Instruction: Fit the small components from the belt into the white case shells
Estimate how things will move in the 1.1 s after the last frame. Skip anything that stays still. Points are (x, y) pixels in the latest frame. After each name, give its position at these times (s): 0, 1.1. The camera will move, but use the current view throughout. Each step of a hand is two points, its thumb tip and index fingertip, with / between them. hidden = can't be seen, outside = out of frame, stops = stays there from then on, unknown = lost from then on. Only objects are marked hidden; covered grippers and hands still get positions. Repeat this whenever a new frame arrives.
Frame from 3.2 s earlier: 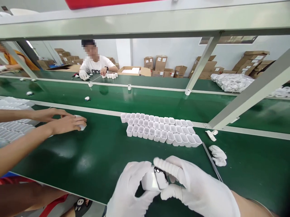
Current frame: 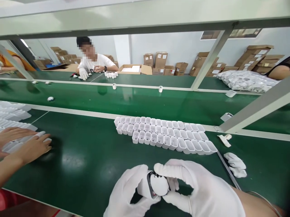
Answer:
left hand: (153, 195)/(145, 169) (104, 151)/(115, 133)
right hand: (166, 191)/(147, 171) (159, 207)/(147, 170)

